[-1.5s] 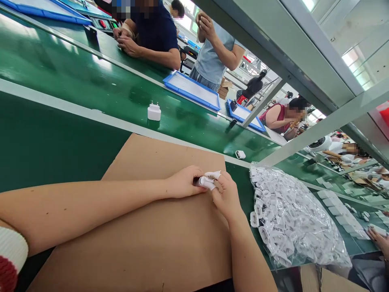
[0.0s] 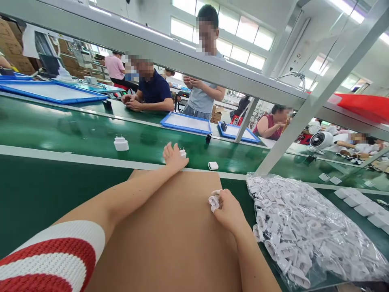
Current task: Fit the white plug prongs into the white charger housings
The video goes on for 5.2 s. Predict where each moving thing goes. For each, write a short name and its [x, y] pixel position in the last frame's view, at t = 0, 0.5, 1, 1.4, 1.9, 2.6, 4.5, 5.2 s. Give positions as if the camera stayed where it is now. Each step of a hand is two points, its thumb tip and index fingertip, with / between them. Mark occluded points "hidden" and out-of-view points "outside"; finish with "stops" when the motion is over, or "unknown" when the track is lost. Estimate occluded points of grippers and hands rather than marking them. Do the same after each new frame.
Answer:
white charger housing: [183, 154] [170, 157] stops
white charger housing: [213, 165] [208, 164] [196, 198] [191, 200] [188, 200] [192, 203] [150, 153] [150, 153]
white plug prong cap: [183, 151] [170, 152] stops
white plug prong cap: [214, 201] [211, 197] [214, 197] [210, 194] [193, 199] [196, 200] hidden [134, 149]
left hand: [188, 159]/[183, 146] [209, 168]/[210, 164] [208, 202]/[193, 203] [197, 209]/[194, 205] [198, 210]/[193, 208] [199, 210]/[191, 209] [209, 203]/[208, 201] [207, 207]/[207, 207]
right hand: [217, 208]/[211, 198] [212, 206]/[208, 194] [215, 200]/[210, 192] [211, 195]/[213, 190] [203, 201]/[195, 196] [205, 207]/[194, 200] [205, 193]/[201, 185] [214, 189]/[203, 185]

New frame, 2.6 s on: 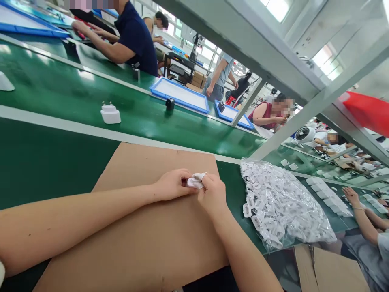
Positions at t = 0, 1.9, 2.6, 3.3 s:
white charger housing: [193, 183] outside stops
white plug prong cap: [196, 181] hidden outside outside
left hand: [198, 190]/[189, 188] [208, 184]/[205, 182] [206, 188]/[204, 188] [207, 187]/[207, 184]
right hand: [203, 188]/[193, 180] [205, 175]/[200, 167] [212, 171]/[201, 166] [213, 176]/[207, 168]

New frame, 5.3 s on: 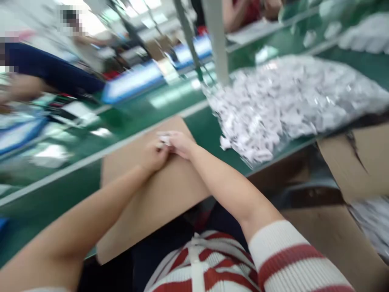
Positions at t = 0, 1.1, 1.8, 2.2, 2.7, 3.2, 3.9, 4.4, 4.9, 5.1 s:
white charger housing: hidden [18, 93] [18, 93] [18, 93] [18, 93] [18, 93] [18, 93] [82, 120] [85, 124] [43, 149]
white plug prong cap: hidden hidden hidden hidden hidden hidden [129, 147] [87, 172] [77, 164] [55, 146]
left hand: [168, 145]/[170, 153] [164, 151]/[166, 145] [159, 150]/[165, 142] [160, 147]/[167, 146] [160, 147]/[168, 147] [160, 149]/[167, 148] [150, 140]/[153, 133] [127, 125]/[119, 123] [115, 126]/[117, 124] [117, 148]/[126, 143]
right hand: [160, 136]/[156, 135] [156, 137]/[162, 132] [158, 133]/[164, 130] [199, 123]/[208, 116] [227, 112]/[231, 99] [222, 113]/[225, 99] [173, 141]/[163, 141] [141, 171]/[125, 172] [121, 166]/[122, 154] [113, 148]/[126, 142]

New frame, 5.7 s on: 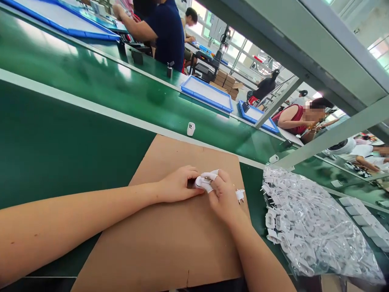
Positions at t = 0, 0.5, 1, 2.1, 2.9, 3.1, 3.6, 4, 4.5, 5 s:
white charger housing: [200, 182] [195, 185] [202, 131] [124, 99] stops
white charger housing: [191, 128] [191, 128] [191, 128] [198, 178] [195, 181] [191, 183] [185, 184] [193, 188] [202, 128] [65, 71]
white charger housing: [274, 159] [274, 159] [274, 159] [274, 159] [274, 159] [274, 159] [274, 159] [274, 159] [274, 159] [221, 133]
white plug prong cap: [204, 181] [199, 185] [204, 126] [122, 91] stops
white plug prong cap: hidden hidden [227, 192] [222, 200] [204, 175] [192, 182] [188, 182] [196, 185] [203, 124] [60, 58]
white plug prong cap: [240, 195] [240, 195] [240, 195] [240, 195] [240, 195] [240, 195] [240, 195] [240, 195] [233, 190] [233, 180]
left hand: [205, 190]/[202, 188] [205, 192]/[199, 191] [203, 134]/[200, 130] [203, 176]/[187, 174] [202, 191]/[200, 185] [205, 194]/[196, 191] [203, 193]/[195, 192] [204, 194]/[195, 192] [195, 132]/[189, 127] [211, 136]/[205, 132]
right hand: [212, 188]/[201, 179] [210, 186]/[202, 179] [225, 184]/[221, 183] [210, 193]/[209, 180] [211, 181]/[212, 175] [209, 186]/[203, 180] [209, 186]/[200, 185] [206, 186]/[201, 180] [234, 194]/[235, 188] [232, 180]/[228, 172]

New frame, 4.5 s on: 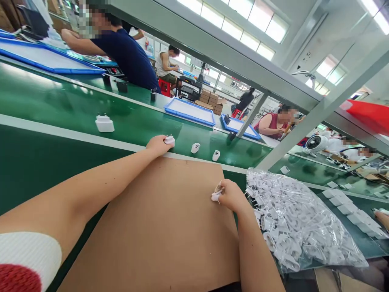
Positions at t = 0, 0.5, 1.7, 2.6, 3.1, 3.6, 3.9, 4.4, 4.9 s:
white charger housing: [170, 142] [46, 116] stops
white charger housing: [195, 148] [189, 144] [183, 190] [135, 155] [76, 110] stops
white charger housing: [216, 155] [216, 155] [216, 155] hidden hidden hidden [171, 180] [178, 191] [175, 190]
white plug prong cap: [170, 139] [42, 108] stops
white plug prong cap: [216, 195] [212, 185] [191, 188] [146, 156] [72, 103] stops
white plug prong cap: hidden hidden hidden hidden hidden [210, 187] [193, 181] [194, 183] [195, 184]
left hand: [176, 146]/[171, 143] [192, 148]/[187, 146] [191, 196]/[185, 197] unknown
right hand: [217, 199]/[217, 194] [211, 186]/[207, 178] [199, 192]/[192, 194] [251, 213]/[253, 204] [259, 207]/[251, 198] [213, 194]/[205, 188] [196, 184]/[192, 178] [189, 185]/[193, 178] [188, 184]/[194, 177]

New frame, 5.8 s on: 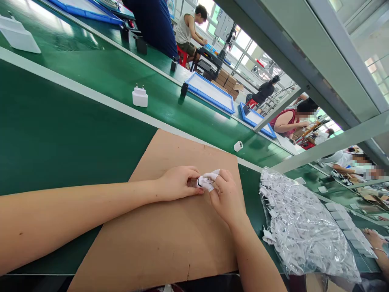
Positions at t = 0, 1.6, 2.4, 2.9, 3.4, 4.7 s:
white charger housing: [201, 182] [220, 187] [214, 145] [210, 119] stops
white charger housing: [238, 146] [238, 146] [238, 146] [224, 127] [233, 173] [207, 183]
white plug prong cap: [205, 181] [222, 184] [217, 142] [214, 113] stops
white plug prong cap: hidden hidden [219, 188] [209, 183] [215, 184] [220, 173]
left hand: [205, 191]/[199, 190] [209, 176]/[199, 186] unknown
right hand: [214, 187]/[203, 183] [212, 189]/[207, 180] [220, 190]/[219, 187] [208, 186]/[209, 188] [218, 190]/[216, 182] [219, 174]/[219, 170]

